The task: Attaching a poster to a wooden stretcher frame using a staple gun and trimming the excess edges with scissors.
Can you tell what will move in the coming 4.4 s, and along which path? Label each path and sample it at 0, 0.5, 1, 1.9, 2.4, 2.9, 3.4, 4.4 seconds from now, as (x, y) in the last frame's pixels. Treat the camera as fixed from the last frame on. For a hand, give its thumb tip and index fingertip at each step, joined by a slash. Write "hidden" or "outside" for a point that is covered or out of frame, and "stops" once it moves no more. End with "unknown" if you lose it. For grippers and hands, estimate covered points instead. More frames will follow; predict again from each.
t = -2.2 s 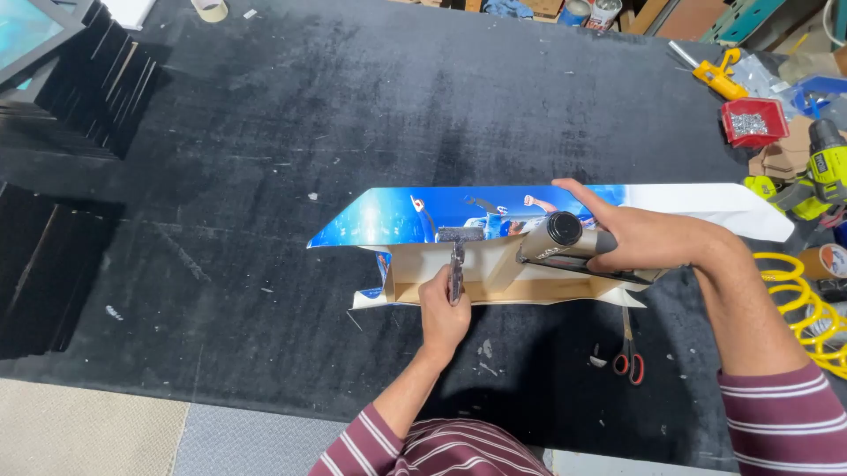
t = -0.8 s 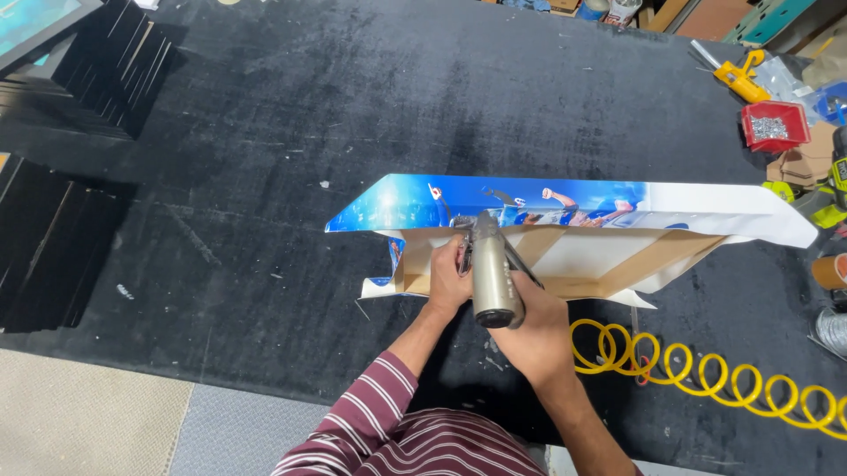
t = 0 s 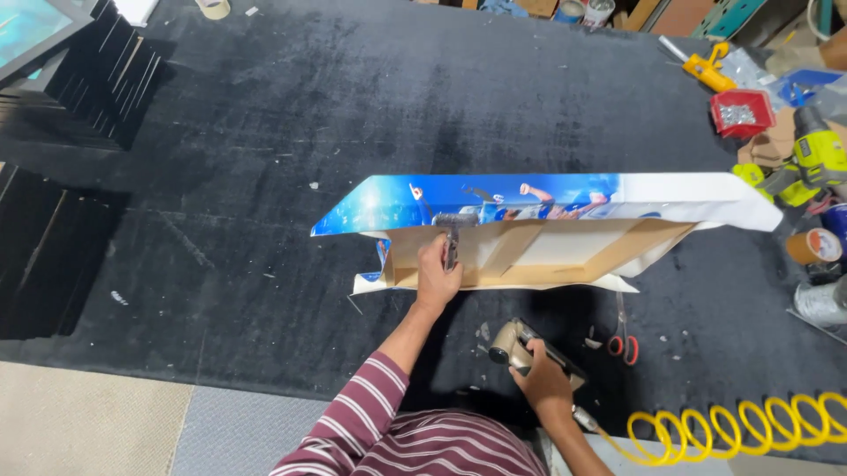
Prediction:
pneumatic staple gun: (529, 354) (529, 347) (529, 347) (529, 347) (529, 347) (529, 344) (489, 323) (424, 277)
metal canvas pliers: (451, 238) (448, 238) (454, 236) (424, 247) (427, 248) (430, 243) (430, 238) hidden
left hand: (453, 261)/(442, 262) (450, 263)/(444, 263) (455, 264)/(453, 259) (437, 296)/(431, 287) (428, 265)/(425, 267) (431, 258)/(424, 258) (431, 256)/(423, 256) (444, 249)/(434, 255)
right hand: (512, 368)/(527, 351) (622, 417)/(680, 435) (618, 467)/(652, 428) (496, 219)/(469, 176) (488, 253)/(473, 213) (522, 377)/(530, 338) (487, 362)/(491, 348) (428, 318)/(438, 298)

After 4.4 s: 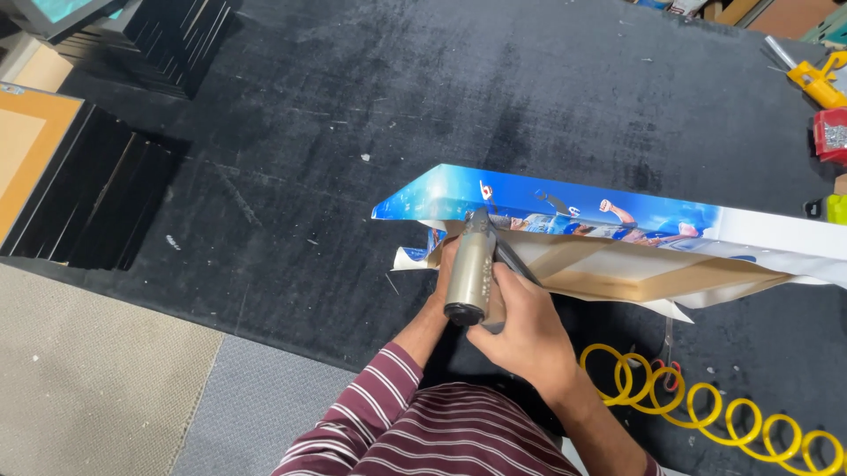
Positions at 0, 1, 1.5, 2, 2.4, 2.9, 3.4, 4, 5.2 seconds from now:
blue poster on wooden stretcher frame: (602, 246) (596, 252) (593, 254) (591, 259) (596, 260) (593, 256) (593, 251) (606, 256) (579, 164)
pneumatic staple gun: (476, 275) (586, 288) (574, 296) (459, 296) (449, 291) (462, 288) (455, 275) (605, 368) (657, 384)
metal canvas pliers: hidden (450, 256) (449, 254) (448, 245) (447, 239) (446, 232) (441, 224) (453, 261) (365, 288)
left hand: (495, 244)/(483, 249) (456, 289)/(451, 275) (450, 276)/(444, 280) (468, 255)/(446, 275) (462, 256)/(443, 276) (458, 263)/(441, 280) (466, 263)/(450, 282) (451, 283)/(448, 287) (404, 284)/(406, 297)
right hand: (475, 318)/(488, 299) (602, 325)/(617, 210) (584, 333)/(595, 222) (462, 343)/(470, 297) (446, 333)/(462, 295) (460, 326)/(476, 295) (461, 312)/(472, 281) (584, 384)/(608, 368) (713, 136)/(717, 75)

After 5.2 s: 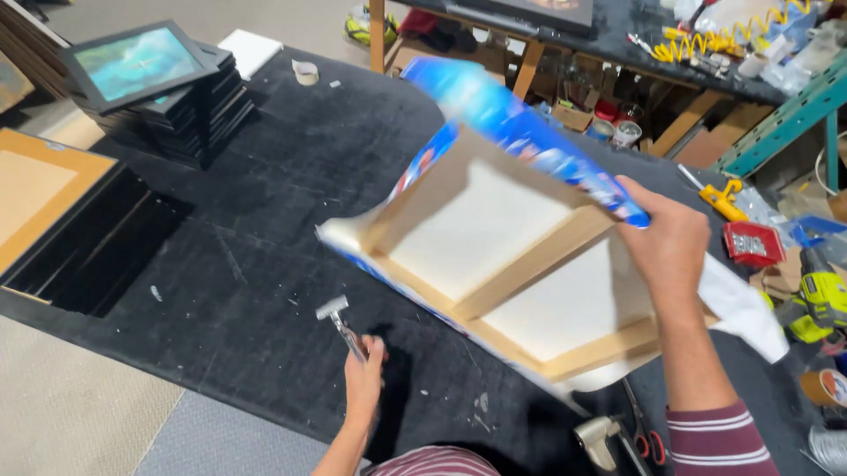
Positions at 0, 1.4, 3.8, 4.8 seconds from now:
blue poster on wooden stretcher frame: (529, 238) (493, 299) (489, 298) (465, 281)
metal canvas pliers: (344, 331) (492, 283) (715, 461) (715, 461)
left hand: (379, 339)/(379, 353) (468, 298)/(473, 265) (491, 268)/(477, 253) (490, 278)/(480, 232)
right hand: (625, 222)/(621, 180) (481, 279)/(459, 278) (547, 417)/(539, 402) (476, 350)/(463, 345)

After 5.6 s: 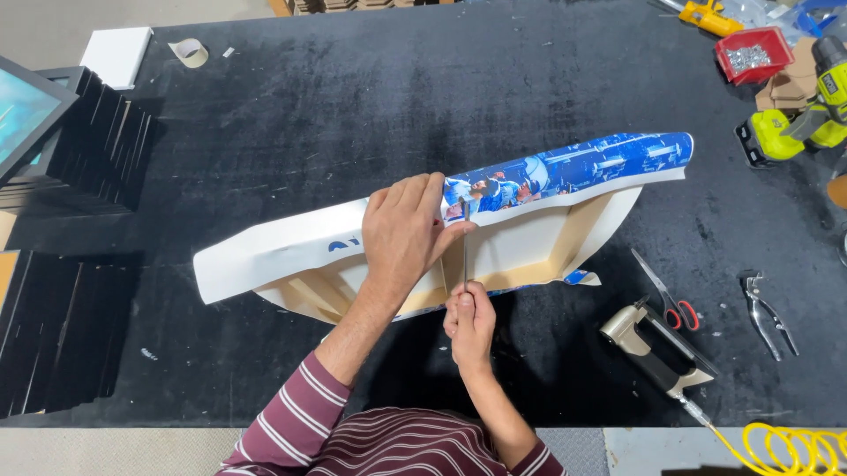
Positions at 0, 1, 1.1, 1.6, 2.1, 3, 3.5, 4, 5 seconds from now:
blue poster on wooden stretcher frame: (450, 235) (442, 214) (443, 210) (440, 215) (438, 215) (435, 229) (428, 242) (431, 252) (422, 259)
long thin screwdriver: (464, 262) (459, 234) (459, 231) (445, 242) (462, 229) (477, 243) (472, 229) (505, 240) (594, 281)
left hand: (471, 222)/(441, 178) (459, 189)/(428, 154) (467, 187)/(429, 155) (460, 191)/(426, 159) (454, 190)/(425, 157) (460, 197)/(429, 161) (455, 200)/(432, 173) (474, 209)/(436, 193) (465, 212)/(434, 197)
right hand: (467, 292)/(452, 294) (460, 256)/(457, 253) (460, 259)/(457, 254) (447, 256)/(434, 266) (462, 246)/(466, 241) (489, 246)/(473, 263) (473, 245)/(466, 256) (519, 263)/(512, 263) (586, 307)/(576, 302)

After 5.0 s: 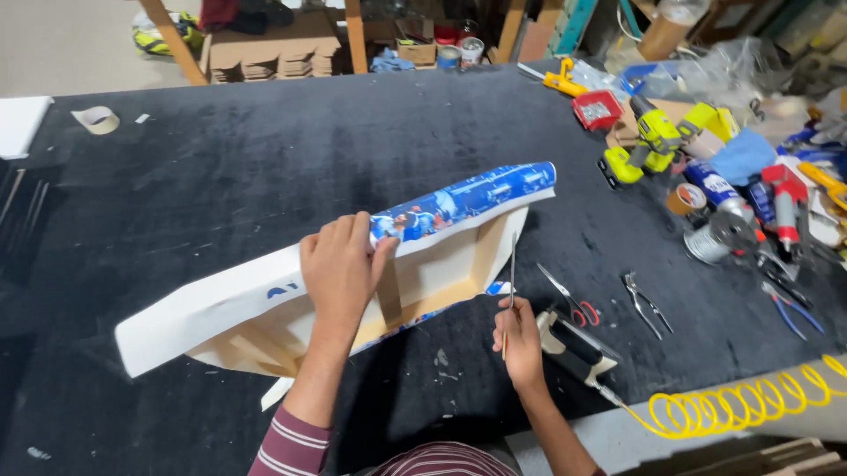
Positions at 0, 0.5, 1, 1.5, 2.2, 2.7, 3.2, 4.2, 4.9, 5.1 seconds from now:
blue poster on wooden stretcher frame: (360, 280) (373, 280) (376, 272) (433, 258) (390, 266) (391, 261) (396, 261) (399, 250) (389, 257) (388, 260)
long thin screwdriver: (511, 288) (513, 252) (496, 246) (566, 275) (510, 255) (496, 247) (497, 250) (483, 248) stops
left hand: (393, 235)/(366, 225) (416, 246)/(375, 219) (498, 211)/(463, 178) (514, 216)/(485, 183) (497, 208)/(468, 177) (503, 207)/(467, 174) (509, 207)/(471, 177) (504, 201)/(466, 173) (498, 195)/(467, 176) (500, 194)/(467, 176)
right hand: (507, 311)/(499, 309) (518, 276)/(503, 270) (501, 268)/(487, 274) (573, 293)/(568, 289) (528, 294)/(523, 263) (511, 280)/(501, 251) (511, 279)/(501, 251) (490, 271)/(491, 245) (491, 265)/(468, 260) (487, 260)/(470, 260)

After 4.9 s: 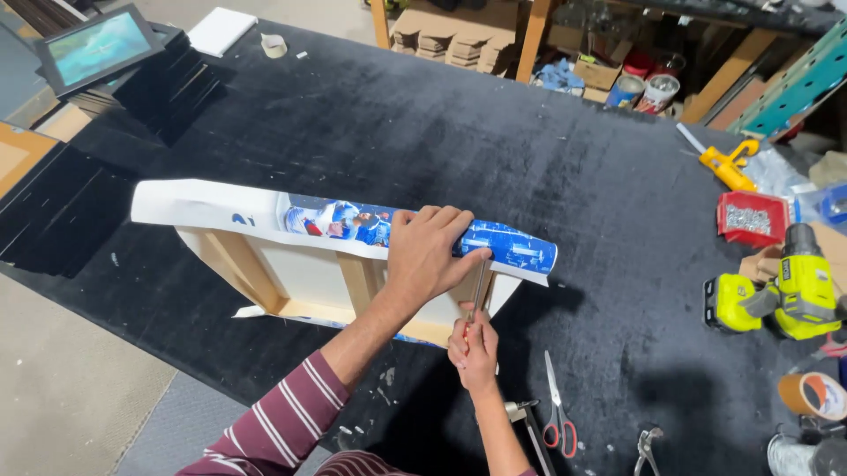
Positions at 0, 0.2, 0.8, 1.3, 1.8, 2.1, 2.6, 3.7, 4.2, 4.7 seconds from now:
blue poster on wooden stretcher frame: (341, 258) (340, 260) (337, 273) (334, 270) (332, 274) (342, 277) (306, 274) (284, 247) (261, 239) (269, 232)
long thin screwdriver: (475, 297) (475, 294) (472, 301) (480, 304) (480, 334) (471, 371) (295, 305) (252, 272) (235, 276) (226, 277)
left hand: (487, 256)/(472, 220) (487, 255)/(471, 220) (488, 265)/(469, 227) (491, 261)/(466, 229) (490, 266)/(466, 238) (401, 258)/(394, 231) (202, 233)/(192, 217) (234, 236)/(232, 181) (221, 226)/(217, 187) (225, 223)/(221, 189)
right hand: (475, 321)/(460, 303) (472, 314)/(458, 304) (472, 306)/(454, 337) (477, 316)/(475, 356) (483, 332)/(473, 362) (459, 397)/(461, 379) (289, 337)/(298, 307) (229, 306)/(257, 279) (208, 301)/(244, 279) (204, 292)/(238, 270)

